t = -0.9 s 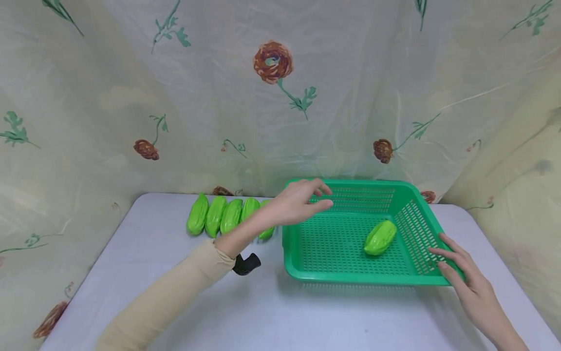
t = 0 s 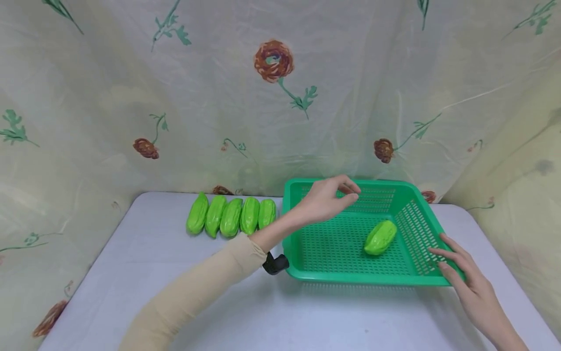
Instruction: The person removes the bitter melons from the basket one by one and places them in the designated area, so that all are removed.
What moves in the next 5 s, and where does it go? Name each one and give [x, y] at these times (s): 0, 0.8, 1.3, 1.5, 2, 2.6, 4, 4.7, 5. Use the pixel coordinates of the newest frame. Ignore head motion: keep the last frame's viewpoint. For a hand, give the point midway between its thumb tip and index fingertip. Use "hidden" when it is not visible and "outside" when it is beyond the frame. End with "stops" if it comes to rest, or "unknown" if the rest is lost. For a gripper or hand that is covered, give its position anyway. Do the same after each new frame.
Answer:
green bitter melon: [380, 238] [380, 238] [380, 238] [380, 238] [380, 238] [381, 238] [387, 224] [375, 206] [363, 203]
left hand: [359, 193] [369, 194] [383, 205] [386, 210] [386, 218] [384, 226] [389, 214] [375, 197] [363, 195]

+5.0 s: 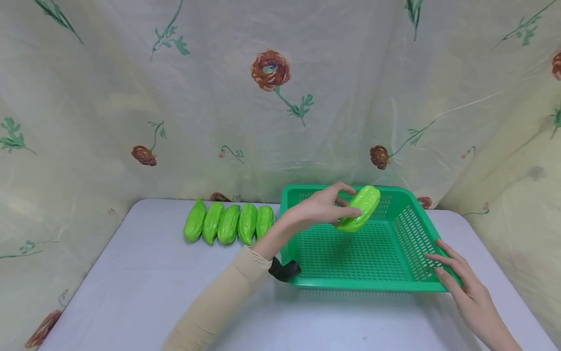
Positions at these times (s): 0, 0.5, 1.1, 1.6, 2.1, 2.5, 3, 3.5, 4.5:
green bitter melon: [359, 209] [329, 204] [273, 205] [228, 209] [182, 209] [172, 216] [173, 222] [179, 218] [177, 219]
left hand: [359, 201] [331, 196] [278, 197] [235, 199] [191, 200] [181, 208] [182, 213] [186, 212] [181, 213]

